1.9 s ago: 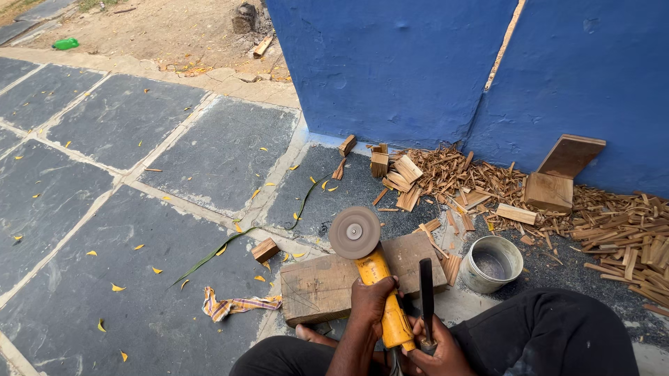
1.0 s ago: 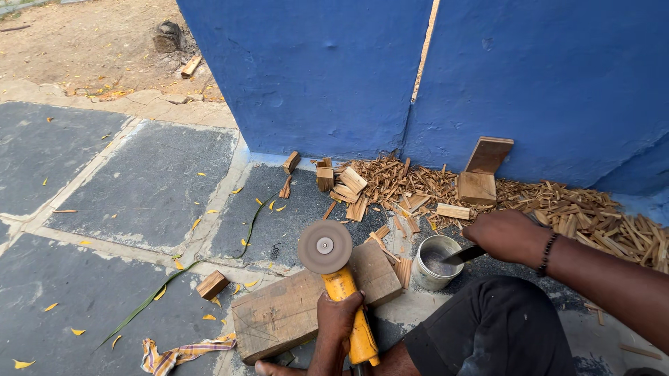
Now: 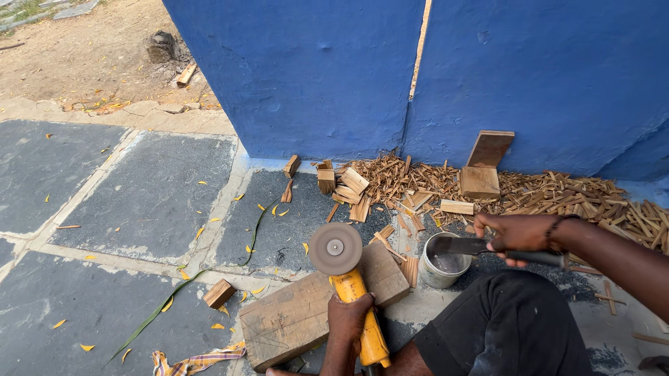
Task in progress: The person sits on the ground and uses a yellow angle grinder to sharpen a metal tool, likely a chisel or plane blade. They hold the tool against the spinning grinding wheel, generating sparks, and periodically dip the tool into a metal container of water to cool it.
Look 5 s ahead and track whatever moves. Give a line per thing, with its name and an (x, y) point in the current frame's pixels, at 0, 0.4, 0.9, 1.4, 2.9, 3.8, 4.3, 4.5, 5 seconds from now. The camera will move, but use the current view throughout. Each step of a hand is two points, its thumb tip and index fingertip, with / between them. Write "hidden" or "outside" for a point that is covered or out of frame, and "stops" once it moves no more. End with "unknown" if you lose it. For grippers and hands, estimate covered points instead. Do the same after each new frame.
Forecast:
yellow angle grinder: (348, 287) (360, 291) (373, 304) stops
wide steel chisel with grey handle: (498, 251) (494, 277) (493, 226) (445, 208) (371, 221) stops
left hand: (373, 296)/(365, 295) (384, 302)/(376, 299) (398, 314)/(381, 310) (396, 309)/(382, 308) stops
right hand: (487, 247)/(481, 239) (497, 280)/(475, 261) (510, 216)/(472, 217) (416, 231)/(413, 214) (362, 240)/(355, 226) stops

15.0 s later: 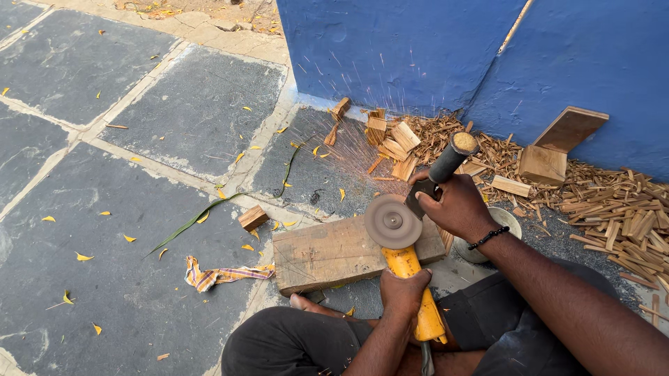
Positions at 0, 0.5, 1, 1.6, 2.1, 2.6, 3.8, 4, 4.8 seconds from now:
wide steel chisel with grey handle: (433, 180) (433, 179) (433, 179) (432, 179) (432, 180) (434, 178) (528, 234) (531, 215) (437, 184)
right hand: (420, 197)/(415, 181) (419, 195)/(415, 180) (419, 196)/(415, 180) (420, 196)/(414, 180) (421, 197)/(415, 181) (419, 198)/(414, 182) (541, 225)/(511, 208) (500, 223)/(499, 203) (420, 198)/(417, 181)

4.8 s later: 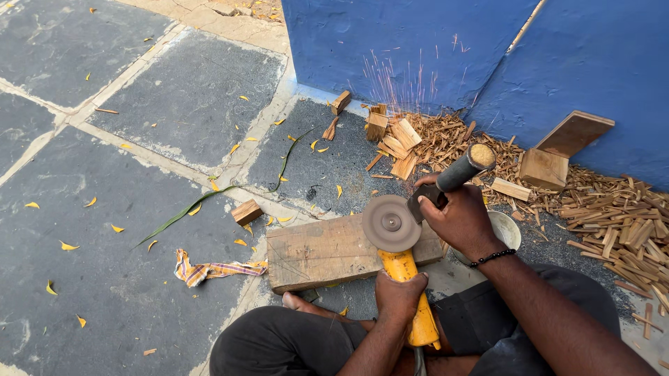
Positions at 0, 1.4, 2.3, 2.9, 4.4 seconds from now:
wide steel chisel with grey handle: (441, 188) (437, 188) (438, 188) (549, 204) (458, 195)
right hand: (423, 201)/(420, 184) (419, 203)/(418, 187) (420, 202)/(419, 188) (527, 203)/(530, 183) (424, 232)/(425, 196)

